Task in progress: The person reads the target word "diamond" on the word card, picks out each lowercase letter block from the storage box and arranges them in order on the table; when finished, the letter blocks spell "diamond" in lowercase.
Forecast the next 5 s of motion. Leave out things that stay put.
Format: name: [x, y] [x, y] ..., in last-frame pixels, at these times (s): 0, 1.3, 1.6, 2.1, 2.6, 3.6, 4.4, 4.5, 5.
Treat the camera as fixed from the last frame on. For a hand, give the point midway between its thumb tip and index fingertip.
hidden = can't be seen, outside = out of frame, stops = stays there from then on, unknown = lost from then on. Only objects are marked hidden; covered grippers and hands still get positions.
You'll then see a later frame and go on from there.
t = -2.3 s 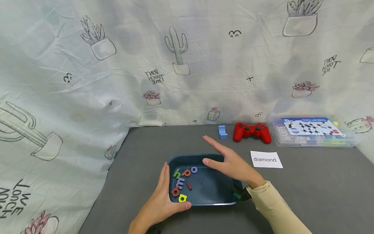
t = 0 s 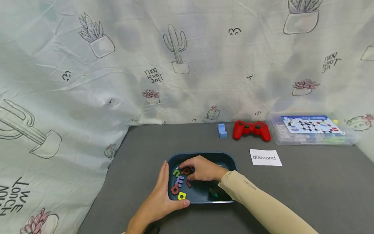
orange-red letter d block: [186, 171] [185, 171] [185, 173] [185, 172] [185, 170] [189, 160] [216, 161] [220, 162] [233, 162]
right hand: [180, 176] [179, 176] [179, 176] [179, 174] [179, 173] [185, 162] [213, 163] [217, 163] [231, 164]

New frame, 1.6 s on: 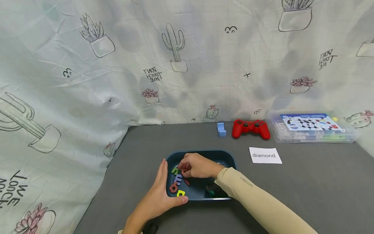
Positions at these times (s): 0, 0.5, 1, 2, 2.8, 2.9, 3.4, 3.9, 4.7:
orange-red letter d block: [184, 171] [184, 169] [184, 167] [187, 157] [214, 158] [218, 158] [232, 158] [245, 160] [254, 166]
right hand: [178, 174] [178, 172] [178, 171] [184, 158] [212, 160] [216, 160] [230, 161] [243, 163] [252, 168]

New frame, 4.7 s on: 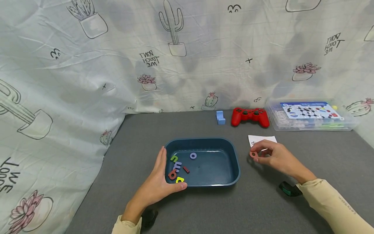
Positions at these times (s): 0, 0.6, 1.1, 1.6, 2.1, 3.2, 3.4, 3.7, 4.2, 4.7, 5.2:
right hand: [251, 157] [252, 163] [251, 164] [252, 162] [252, 148] [224, 136] [216, 135] [203, 139] [189, 150] [182, 162] [183, 169]

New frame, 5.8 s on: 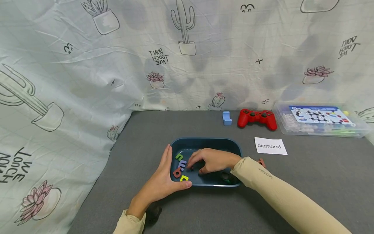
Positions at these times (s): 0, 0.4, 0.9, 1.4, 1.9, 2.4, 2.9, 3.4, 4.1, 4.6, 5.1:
dark red letter i block: [192, 169] [193, 171] [194, 171] [193, 170] [190, 168] [189, 165] [191, 160] [195, 157] [209, 151] [221, 147] [234, 149]
right hand: [191, 172] [192, 174] [191, 175] [189, 173] [185, 172] [185, 170] [188, 164] [191, 160] [205, 154] [217, 150] [231, 152]

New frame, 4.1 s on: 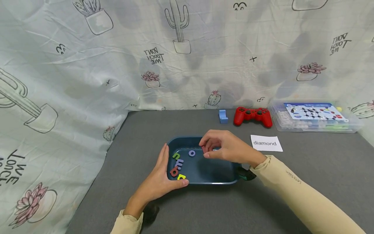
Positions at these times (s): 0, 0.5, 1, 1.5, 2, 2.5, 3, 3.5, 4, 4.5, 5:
dark red letter i block: [204, 150] [216, 145] [229, 147] [240, 149] [250, 152] [259, 154] [263, 156] [266, 158] stops
right hand: [200, 153] [213, 149] [226, 150] [237, 152] [247, 155] [257, 157] [262, 157] [264, 161] [263, 162] [263, 162] [258, 161]

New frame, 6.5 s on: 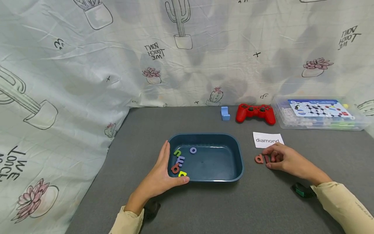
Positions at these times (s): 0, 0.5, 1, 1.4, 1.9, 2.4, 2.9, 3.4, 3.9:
right hand: [264, 161] [264, 143] [241, 128] [215, 126] [193, 134] [181, 146] [181, 162] [182, 174] [183, 177]

